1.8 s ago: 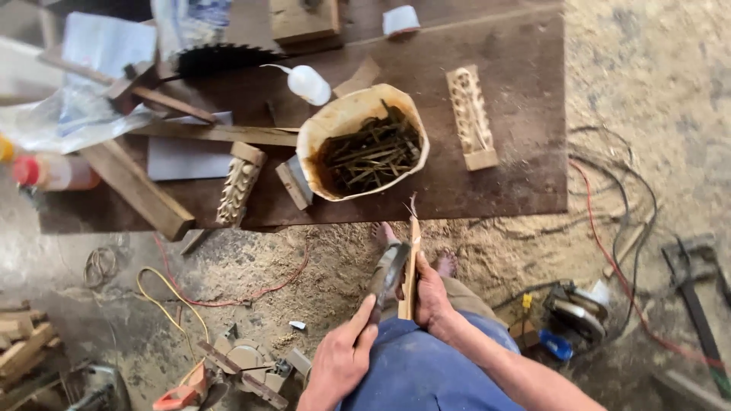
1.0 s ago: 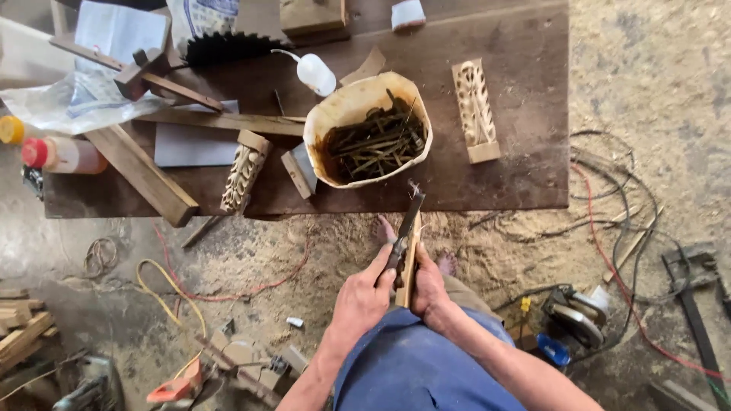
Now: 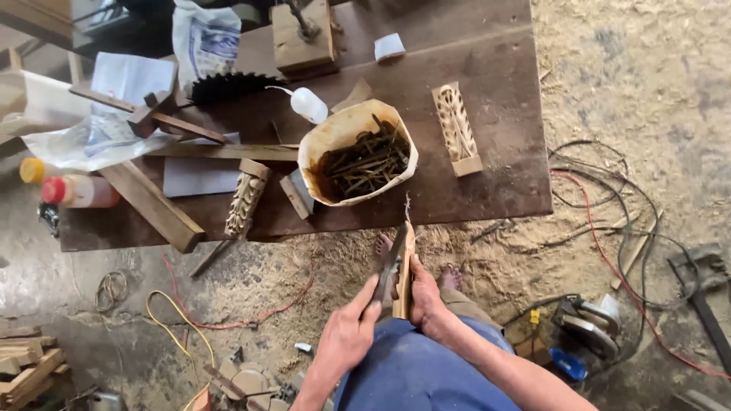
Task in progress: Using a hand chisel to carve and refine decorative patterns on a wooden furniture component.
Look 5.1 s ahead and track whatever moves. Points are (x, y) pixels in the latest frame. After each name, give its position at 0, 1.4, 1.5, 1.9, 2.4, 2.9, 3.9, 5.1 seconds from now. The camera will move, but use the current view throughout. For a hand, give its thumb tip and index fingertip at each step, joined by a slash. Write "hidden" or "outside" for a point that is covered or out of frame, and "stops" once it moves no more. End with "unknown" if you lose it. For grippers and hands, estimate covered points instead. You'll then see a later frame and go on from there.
hand chisel with dark wooden handle: (385, 280) (448, 234) (421, 234) (408, 234) (343, 265) (379, 265) (365, 285) (301, 299)
leaf-carved wooden piece: (404, 272) (479, 327) (473, 325) (458, 339) (463, 332) (449, 346) (445, 335) (476, 117)
left hand: (375, 305)/(375, 275) (443, 286)/(437, 260) (438, 274)/(426, 259) (424, 293)/(407, 264) (367, 305)/(363, 291) (401, 304)/(389, 291) (395, 317)/(387, 299) (329, 315)/(325, 315)
right hand: (414, 254)/(395, 268) (459, 307)/(439, 314) (471, 314)/(431, 320) (465, 331)/(414, 332) (468, 333)/(422, 332) (446, 347)/(409, 339) (444, 336)/(413, 306) (504, 109)/(540, 77)

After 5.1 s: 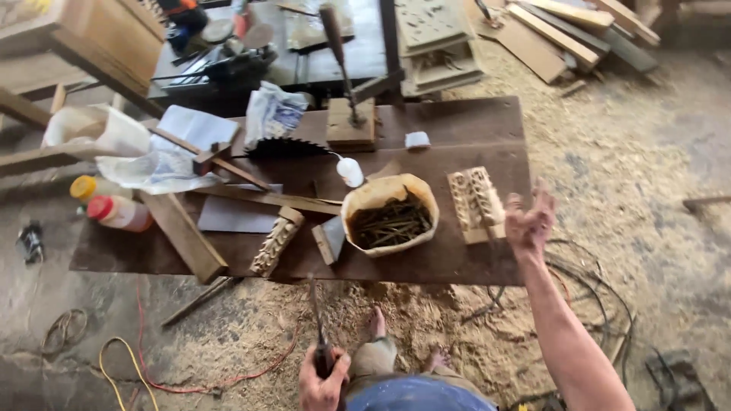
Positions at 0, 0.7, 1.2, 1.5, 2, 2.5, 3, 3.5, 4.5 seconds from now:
hand chisel with dark wooden handle: (321, 337) (240, 329) (226, 308) (282, 253) (268, 295) (369, 325) (399, 360) (409, 349) (403, 349)
leaf-carved wooden piece: (276, 241) (276, 241) (276, 241) (278, 238) (284, 300) (422, 325) (430, 328) stops
left hand: (346, 357)/(340, 357) (265, 344)/(263, 347) (247, 317)/(238, 324) (286, 272)/(269, 265) (268, 327)/(263, 305) (367, 353)/(363, 337) (393, 392)/(394, 359) (403, 377)/(406, 347) (396, 378)/(399, 351)
right hand: (516, 195)/(543, 177) (492, 214)/(488, 217) (369, 302)/(369, 289) (292, 269)/(295, 249) (316, 309)/(320, 277) (419, 344)/(422, 334) (439, 329)/(421, 348) (438, 326)/(424, 347) (438, 329)/(427, 352)

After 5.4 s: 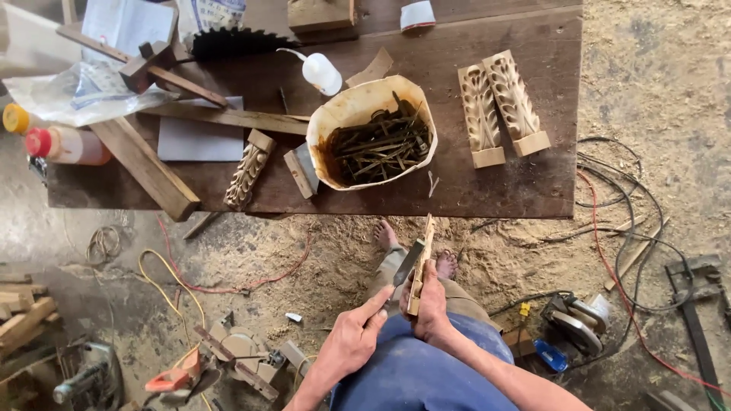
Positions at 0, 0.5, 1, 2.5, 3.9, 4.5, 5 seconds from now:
hand chisel with dark wooden handle: (392, 288) (402, 278) (404, 278) (390, 284) (397, 283) stops
leaf-carved wooden piece: (421, 265) (426, 265) (428, 265) (438, 265) (432, 268) stops
left hand: (386, 310)/(392, 284) (393, 301)/(400, 276) (397, 295)/(405, 272) (376, 317)/(380, 285) (390, 305)/(398, 281) stops
right hand: (432, 259)/(410, 277) (437, 260)/(416, 274) (438, 259)/(420, 276) (442, 265)/(417, 267) (446, 252)/(427, 274) (443, 251)/(423, 284) (442, 250)/(424, 282)

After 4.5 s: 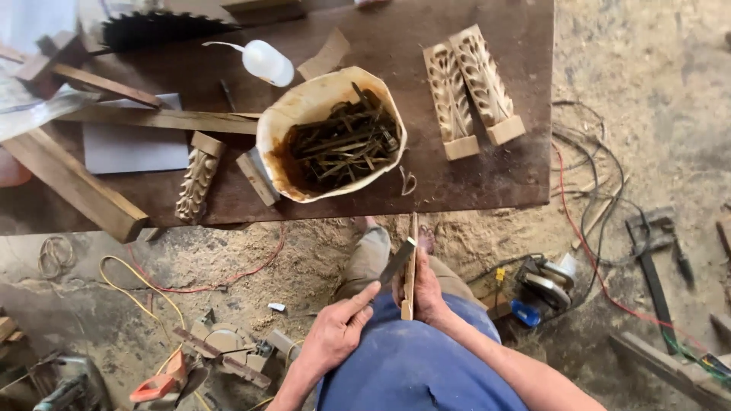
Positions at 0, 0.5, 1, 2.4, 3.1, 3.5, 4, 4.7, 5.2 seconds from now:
hand chisel with dark wooden handle: (377, 288) (379, 289) (380, 287) (378, 270) (388, 270) (396, 250) (391, 256) (387, 264) (387, 255)
left hand: (369, 313)/(378, 286) (371, 314)/(379, 286) (371, 312)/(380, 283) (372, 298)/(379, 272) (379, 292)/(388, 266) (384, 278)/(393, 253) (384, 280)/(393, 256) (380, 287)/(388, 261) (379, 281)/(387, 257)

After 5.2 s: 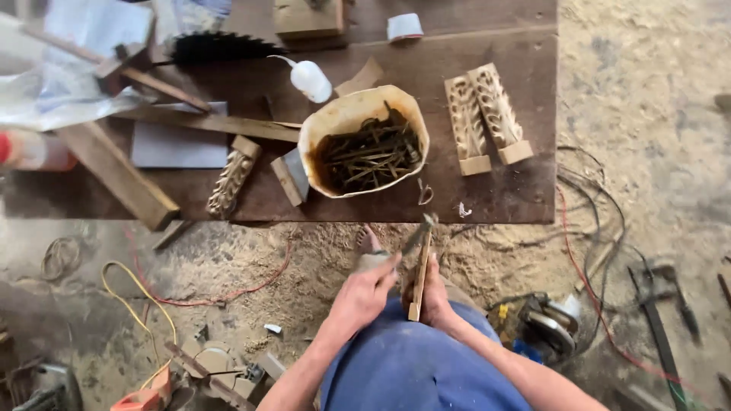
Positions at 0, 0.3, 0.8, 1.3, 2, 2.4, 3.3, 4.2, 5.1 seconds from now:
hand chisel with dark wooden handle: (400, 256) (347, 284) (350, 299) (361, 291) (351, 268) (395, 307) (390, 304) (391, 301) (378, 304)
leaf-carved wooden piece: (420, 273) (439, 275) (460, 262) (491, 283) (527, 321) (424, 269) (418, 270) (420, 270) (407, 274)
left hand: (391, 279)/(399, 259) (345, 303)/(345, 277) (349, 328)/(345, 298) (362, 305)/(359, 278) (354, 289)/(352, 264) (385, 330)/(392, 302) (379, 334)/(384, 304) (383, 327)/(387, 297) (370, 331)/(375, 302)
right hand: (435, 254)/(416, 282) (448, 265)/(428, 268) (462, 273)/(459, 254) (492, 295)/(483, 286) (531, 332)/(546, 303) (435, 262)/(429, 249) (436, 259)/(421, 249) (435, 253)/(415, 270) (422, 257)/(408, 269)

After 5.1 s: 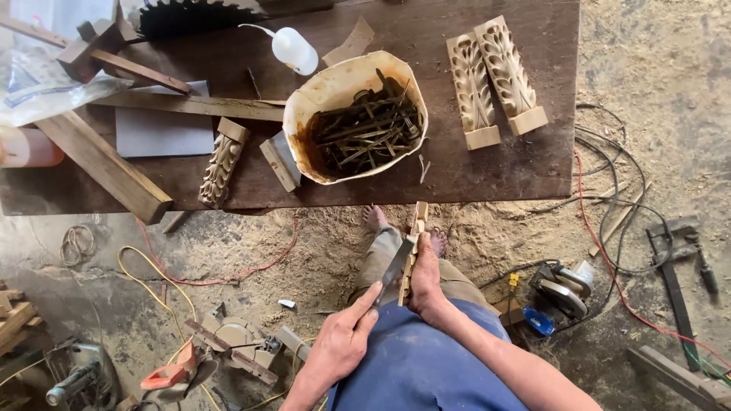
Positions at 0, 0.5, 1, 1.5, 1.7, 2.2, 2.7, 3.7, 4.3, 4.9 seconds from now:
hand chisel with dark wooden handle: (382, 288) (381, 285) (379, 294) (382, 286) (385, 282) (384, 286) (396, 271) (396, 272) (387, 268) (389, 268)
left hand: (373, 316)/(378, 286) (371, 320)/(377, 287) (370, 322)/(377, 290) (376, 314)/(380, 284) (378, 311)/(383, 280) (377, 316)/(384, 286) (387, 300)/(393, 271) (389, 297)/(395, 267) (381, 295)/(386, 266) (380, 293)/(389, 264)

